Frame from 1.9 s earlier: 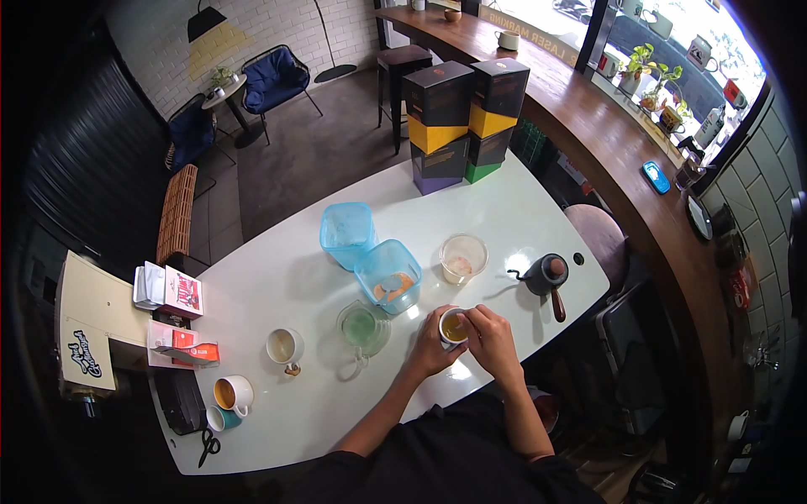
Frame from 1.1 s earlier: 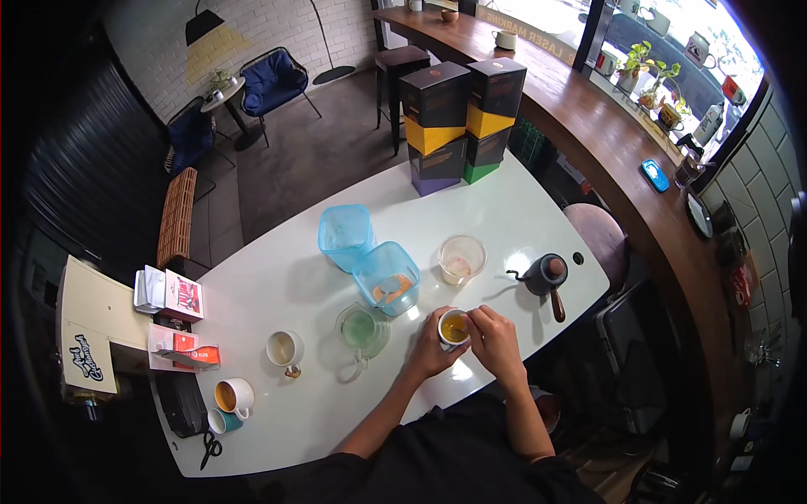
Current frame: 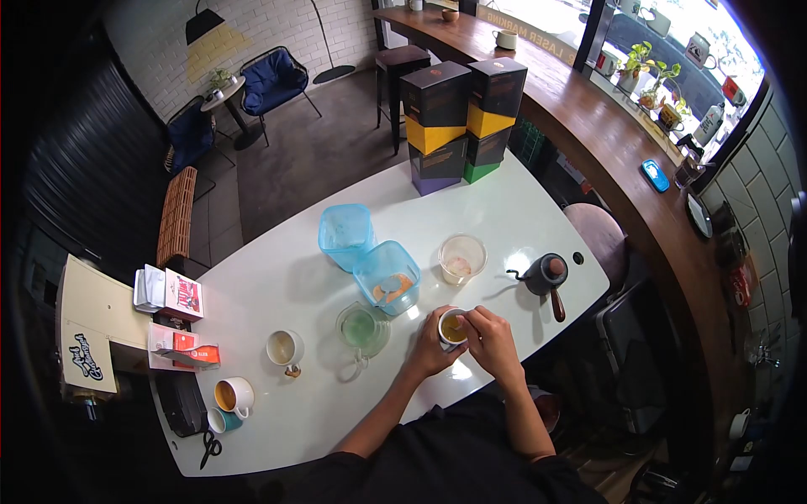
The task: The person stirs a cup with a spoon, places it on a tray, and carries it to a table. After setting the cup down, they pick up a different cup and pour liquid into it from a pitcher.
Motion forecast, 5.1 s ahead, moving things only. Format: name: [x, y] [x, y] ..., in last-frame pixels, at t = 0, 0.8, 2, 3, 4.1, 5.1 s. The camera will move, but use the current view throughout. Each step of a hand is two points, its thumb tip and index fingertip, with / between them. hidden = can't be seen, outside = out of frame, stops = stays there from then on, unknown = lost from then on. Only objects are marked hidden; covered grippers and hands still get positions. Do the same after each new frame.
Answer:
green cup with white interior: [453, 329] [454, 329] [451, 325] [451, 325] [451, 331] [430, 360]
metal spoon: [460, 325] [473, 318] [388, 336] [360, 332] [360, 332] hidden
left hand: [468, 340]/[451, 307] [470, 339]/[452, 306] [381, 381]/[374, 366] [365, 373]/[362, 365] [414, 374]/[413, 357] outside
right hand: [463, 316]/[466, 318] [498, 307]/[495, 311] [417, 330]/[413, 334] [402, 345]/[399, 333] [433, 345]/[450, 310] outside

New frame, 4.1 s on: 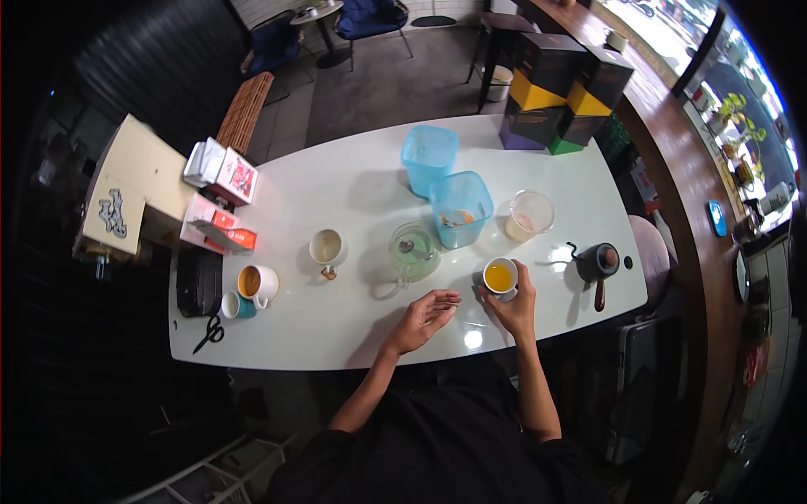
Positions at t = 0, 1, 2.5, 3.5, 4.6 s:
green cup with white interior: [501, 278] [472, 300] [472, 300] [479, 283] [319, 495]
round dark brown tray: hidden outside outside [398, 398] outside
left hand: [451, 309]/[456, 293] [344, 488]/[341, 480] outside [346, 438]/[353, 419] outside
right hand: [479, 286]/[506, 259] [350, 436]/[346, 434] [370, 474]/[367, 477] [462, 296]/[485, 253] [329, 503]/[305, 485]

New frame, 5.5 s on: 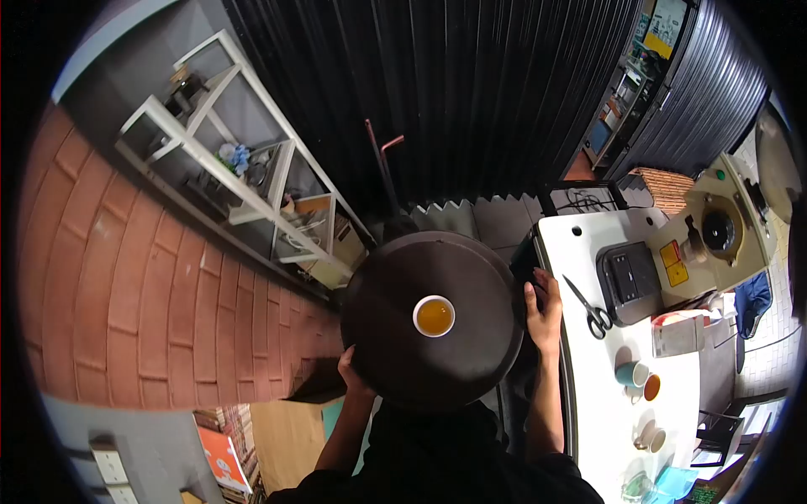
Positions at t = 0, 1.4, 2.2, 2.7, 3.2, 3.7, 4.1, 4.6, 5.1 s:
green cup with white interior: [434, 316] [579, 125] [659, 142] [698, 168] [731, 206] [751, 247] [764, 277] [773, 328] [773, 379]
round dark brown tray: [432, 320] [568, 148] [646, 162] [684, 184] [718, 219] [738, 258] [751, 287] [759, 336] [759, 385]
left hand: [350, 342]/[368, 327] [537, 118]/[537, 120] [633, 135]/[635, 142] [677, 157]/[680, 165] [711, 191]/[712, 201] [736, 232]/[736, 240] [754, 266]/[753, 271] [763, 315]/[761, 321] [764, 361]/[763, 368]
right hand: [525, 282]/[536, 268] [604, 179]/[597, 181] [665, 190]/[658, 190] [696, 215]/[690, 212] [727, 249]/[723, 246] [741, 286]/[738, 283] [750, 312]/[748, 311] [756, 361]/[754, 356] [753, 407]/[753, 402]

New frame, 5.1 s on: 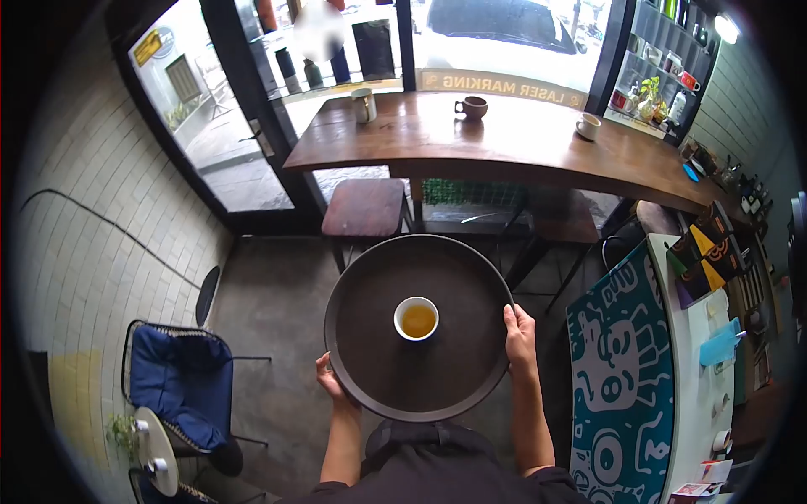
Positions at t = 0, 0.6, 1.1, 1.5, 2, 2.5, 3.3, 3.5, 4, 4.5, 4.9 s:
green cup with white interior: [416, 320] [429, 183] [421, 178] [422, 189] [427, 183] [427, 184] [434, 143] [437, 141] [471, 96] [473, 108] [472, 106]
round dark brown tray: [420, 328] [427, 202] [418, 195] [424, 198] [429, 194] [429, 195] [430, 197] [431, 189] stops
brown mug with handle: [473, 108] [473, 108] [473, 108] [473, 108] [474, 113] [511, 122] [511, 99] [511, 99] [511, 99] [511, 99] [509, 105]
left hand: [321, 351]/[339, 340] [350, 222]/[362, 219] [343, 235]/[350, 228] [351, 219]/[361, 212] [357, 216]/[363, 218] [357, 215]/[364, 219] [361, 222]/[367, 217] [365, 210]/[373, 204] [365, 205]/[374, 199] stops
right hand: [507, 302]/[501, 316] [502, 186]/[492, 192] [486, 168]/[484, 169] [489, 130]/[498, 121] [467, 124]/[476, 102] [503, 134]/[511, 112] [441, 165]/[426, 133] [443, 160]/[432, 137] [464, 108]/[475, 98] [465, 118]/[481, 107] [503, 130]/[512, 104]

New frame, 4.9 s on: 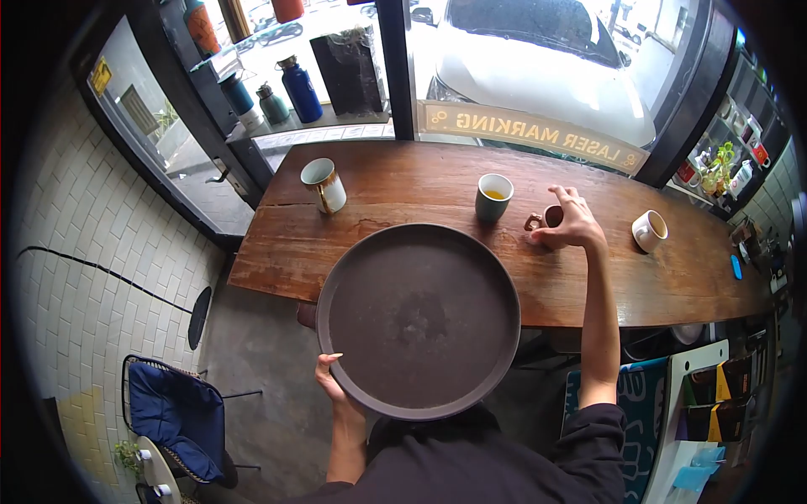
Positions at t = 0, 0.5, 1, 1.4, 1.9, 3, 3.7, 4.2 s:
round dark brown tray: [419, 321] [422, 321] [426, 326] [418, 342] [339, 394] [299, 441] [369, 449] [392, 431]
brown mug with handle: [552, 224] [556, 233] [476, 291] [426, 345] [332, 390] [279, 443] [328, 371] [360, 328]
left hand: [325, 352]/[339, 342] [327, 355]/[348, 336] [337, 370]/[355, 347] [336, 398]/[353, 376] [295, 455]/[296, 422] [296, 495]/[290, 471] [359, 487]/[362, 478] [389, 474]/[390, 463]
right hand: [534, 235]/[554, 184] [544, 252]/[555, 209] [474, 314]/[449, 263] [443, 347]/[400, 308] [364, 434]/[360, 413] [302, 451]/[306, 458] [352, 373]/[357, 381] [377, 321]/[380, 326]

